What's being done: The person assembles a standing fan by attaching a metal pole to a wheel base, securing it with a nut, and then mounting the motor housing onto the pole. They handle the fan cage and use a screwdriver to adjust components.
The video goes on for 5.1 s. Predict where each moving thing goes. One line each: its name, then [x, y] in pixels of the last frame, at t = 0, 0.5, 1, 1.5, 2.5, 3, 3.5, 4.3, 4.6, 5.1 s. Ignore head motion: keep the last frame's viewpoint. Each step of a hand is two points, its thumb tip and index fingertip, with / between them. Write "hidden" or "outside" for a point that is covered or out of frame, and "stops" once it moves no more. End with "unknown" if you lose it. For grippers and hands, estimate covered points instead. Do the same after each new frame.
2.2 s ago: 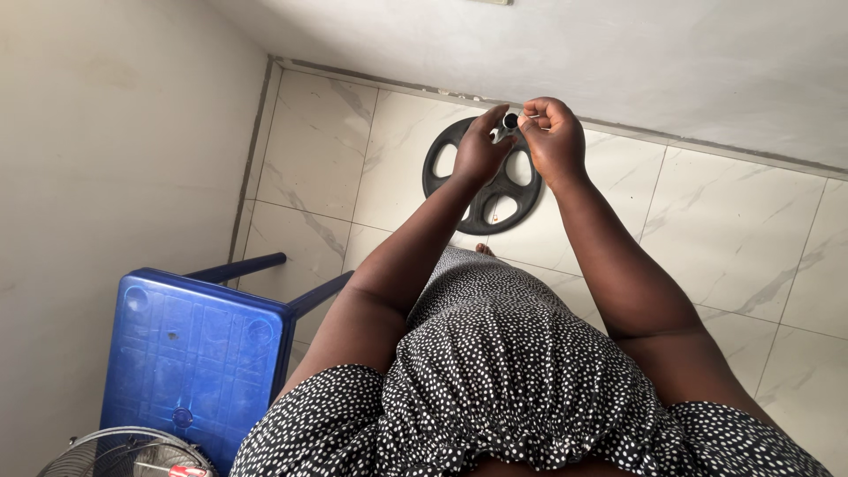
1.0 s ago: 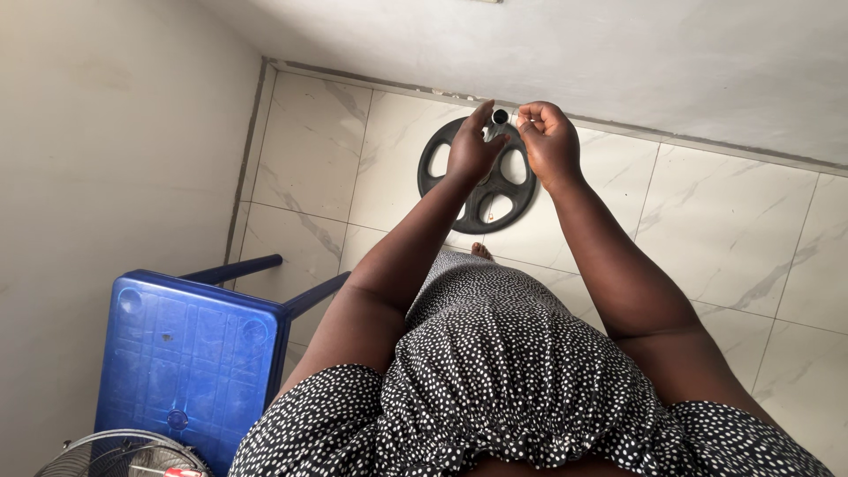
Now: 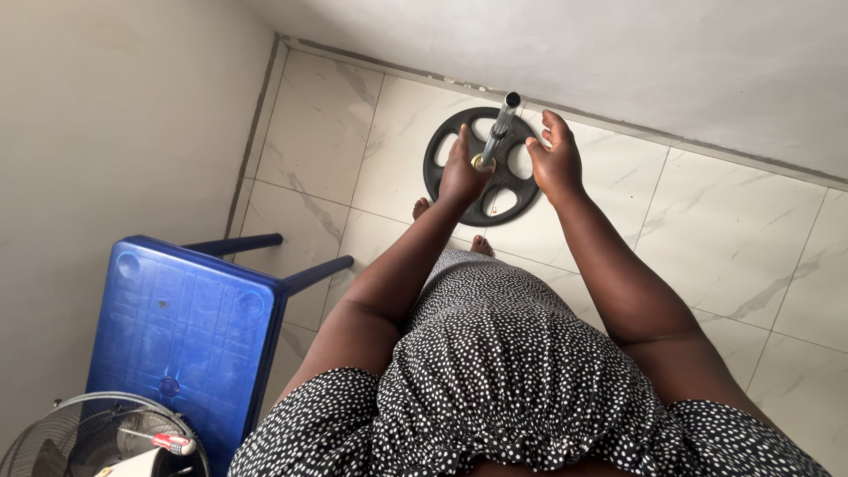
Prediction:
left hand: [491, 170]/[460, 123] [498, 185]/[461, 136] [501, 186]/[466, 136] [502, 194]/[468, 142] [490, 277]/[451, 235] [444, 473]/[389, 470] outside outside outside outside
right hand: [530, 140]/[546, 111] [495, 137]/[546, 71] [494, 149]/[540, 94] [506, 168]/[547, 110] [490, 266]/[494, 213] [443, 473]/[413, 430] outside outside outside outside

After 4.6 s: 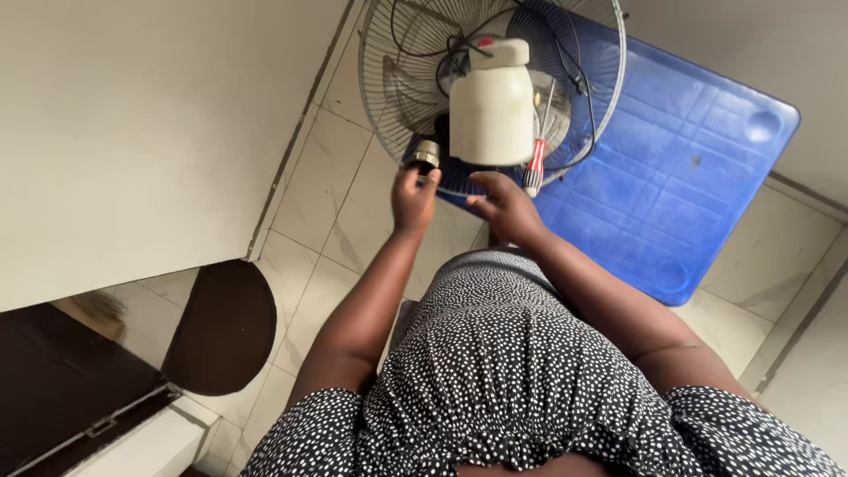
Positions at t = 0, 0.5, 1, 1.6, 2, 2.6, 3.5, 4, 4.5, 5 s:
brass collar nut: [424, 155] [547, 234] [702, 343] outside outside outside outside outside outside outside
left hand: [441, 170]/[435, 166] [519, 211]/[551, 228] [656, 307]/[665, 296] outside outside outside outside outside outside outside
right hand: [471, 199]/[475, 174] [531, 260]/[546, 206] [692, 364]/[694, 321] outside outside outside outside outside outside outside

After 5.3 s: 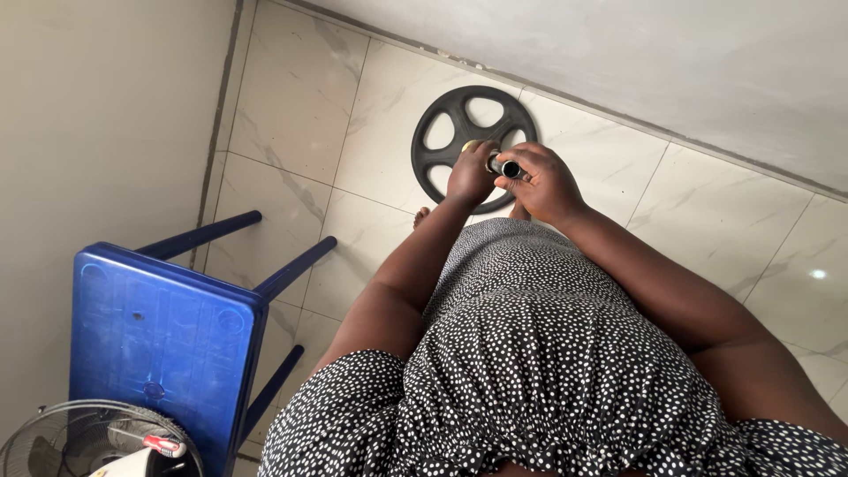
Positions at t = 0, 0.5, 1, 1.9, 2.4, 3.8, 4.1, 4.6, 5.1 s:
right hand: [495, 183]/[497, 160] [501, 182]/[505, 152] [506, 188]/[512, 153] [505, 186]/[512, 152] [507, 186]/[512, 153] [506, 187]/[509, 156] [510, 184]/[509, 155] [506, 192]/[505, 164] [503, 203]/[509, 171]

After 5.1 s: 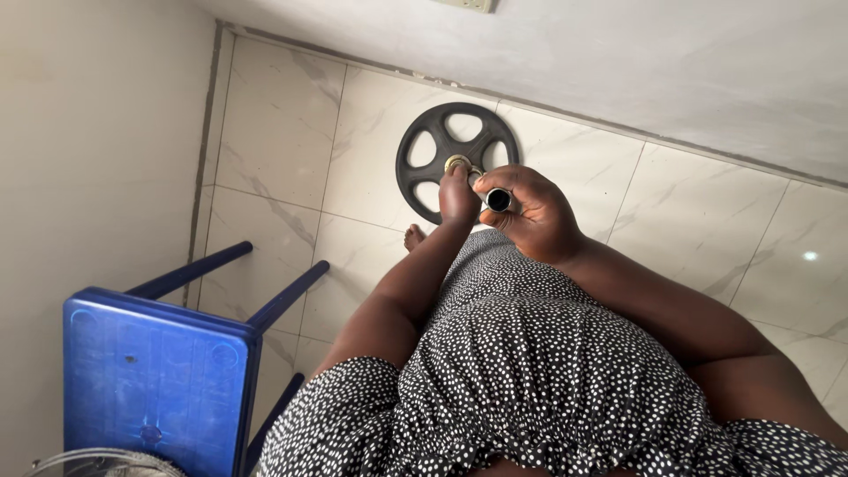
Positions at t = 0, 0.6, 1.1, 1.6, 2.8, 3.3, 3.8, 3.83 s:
metal fan pole: [493, 196] [495, 193] [505, 211] [503, 209] [500, 208] [502, 208] [503, 185] [506, 182]
left hand: [471, 180]/[469, 165] [475, 173]/[468, 162] [482, 198]/[487, 178] [490, 180]/[482, 173] [486, 190]/[481, 170] [489, 190]/[482, 170] [485, 180]/[478, 161] [485, 180]/[478, 160]
right hand: [481, 219]/[484, 187] [488, 221]/[487, 192] [470, 222]/[492, 219] [470, 208]/[488, 207] [471, 215]/[489, 219] [477, 227]/[493, 224] [469, 198]/[486, 188] [468, 195]/[486, 187]

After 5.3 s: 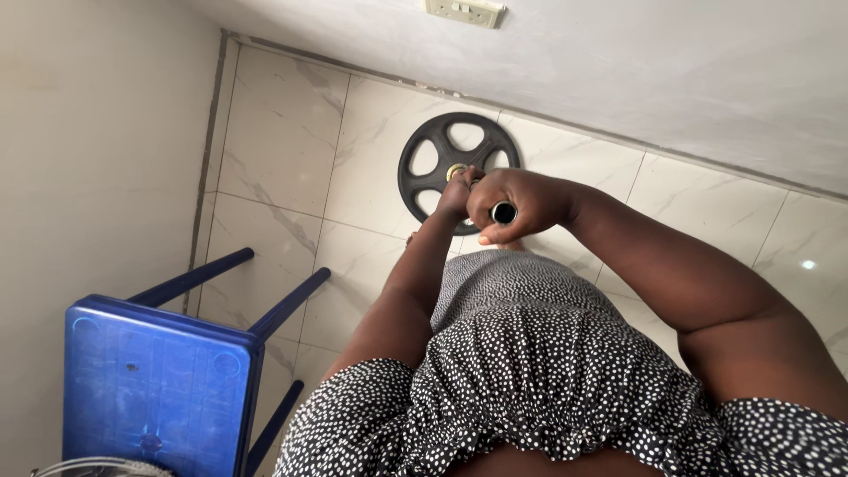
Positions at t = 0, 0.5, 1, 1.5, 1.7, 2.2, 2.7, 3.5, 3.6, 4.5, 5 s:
metal fan pole: [502, 212] [503, 183] [494, 192] [492, 205] [494, 194] [511, 155] [568, 365] stops
brass collar nut: hidden hidden hidden hidden hidden [498, 186] [531, 203] [531, 203] [531, 203] hidden hidden
left hand: [490, 195]/[485, 175] [492, 183]/[486, 164] [484, 169]/[487, 166] [477, 170]/[484, 173] [488, 174]/[486, 168] [501, 189]/[490, 163] [502, 242]/[486, 202] [492, 348]/[456, 322] [480, 378]/[445, 352] outside outside
right hand: [488, 243]/[503, 230] [470, 186]/[489, 187] [470, 196]/[484, 200] [487, 235]/[511, 221] [485, 233]/[494, 212] [557, 196]/[554, 159] [555, 240]/[561, 195] [543, 363]/[514, 310] [532, 390]/[500, 337] outside outside

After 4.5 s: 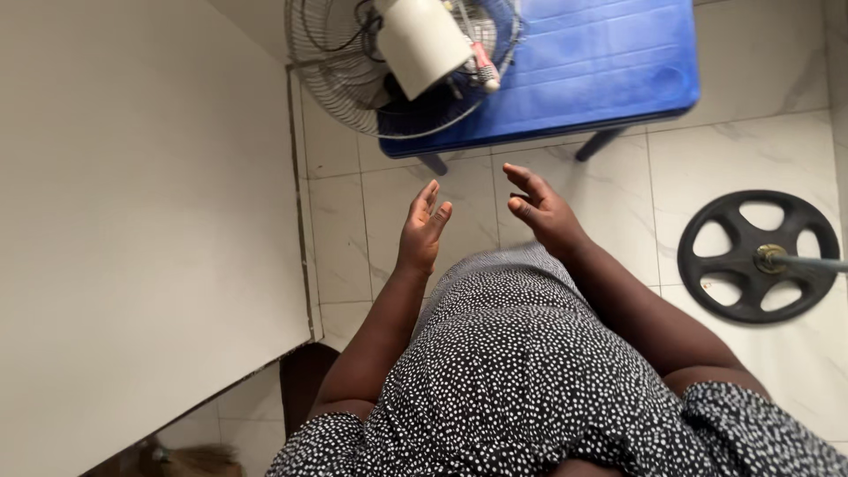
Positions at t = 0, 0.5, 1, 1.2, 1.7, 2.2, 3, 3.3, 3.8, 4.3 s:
cream fan motor housing with cord: [421, 42] [421, 42] [478, 90] [470, 86] [460, 87] [449, 65] outside [418, 51] [419, 69] [411, 73]
left hand: [446, 205]/[433, 184] [444, 154]/[430, 144] [438, 126]/[425, 135] [444, 129]/[437, 131] [435, 138]/[434, 135] [408, 130]/[431, 137] [385, 127]/[414, 101] [390, 136]/[414, 112] [389, 136]/[405, 116] [387, 130]/[403, 113]
right hand: [511, 201]/[509, 168] [487, 126]/[489, 100] [513, 94]/[502, 96] [506, 100]/[489, 100] [493, 108]/[481, 108] [470, 119]/[469, 99] [429, 129]/[422, 84] [469, 86]/[463, 69] [517, 92]/[513, 66] [525, 83]/[524, 81]

